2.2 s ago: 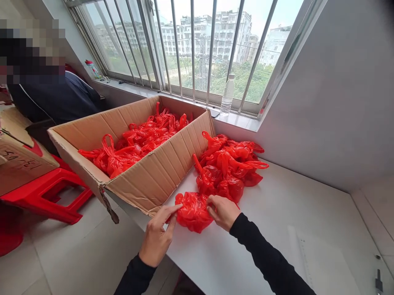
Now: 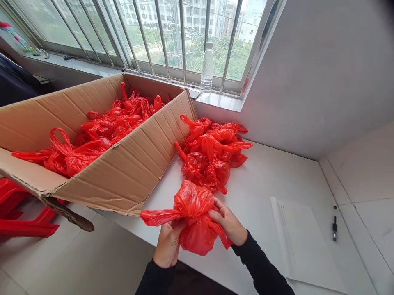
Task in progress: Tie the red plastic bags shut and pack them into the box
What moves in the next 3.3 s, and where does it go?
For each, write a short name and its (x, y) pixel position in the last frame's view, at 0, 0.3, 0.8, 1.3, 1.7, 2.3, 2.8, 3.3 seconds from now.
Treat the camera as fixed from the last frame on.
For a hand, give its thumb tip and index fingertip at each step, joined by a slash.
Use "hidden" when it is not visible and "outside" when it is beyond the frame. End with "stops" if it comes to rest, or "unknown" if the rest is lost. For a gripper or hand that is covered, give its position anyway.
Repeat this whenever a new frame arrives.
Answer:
red plastic bag: (196, 219) (194, 221) (194, 226) (195, 232) (192, 227) (187, 226) (191, 211) (188, 217)
left hand: (190, 218)/(189, 210) (191, 219)/(189, 214) (189, 218)/(191, 212) (191, 218)/(194, 210) (188, 216)/(192, 213) (182, 211)/(183, 209) (189, 221)/(183, 204) (189, 223)/(185, 207)
right hand: (211, 210)/(204, 198) (210, 209)/(204, 201) (205, 204)/(200, 200) (200, 207)/(199, 202) (208, 202)/(200, 205) (208, 213)/(196, 215) (214, 204)/(203, 205) (204, 213)/(200, 210)

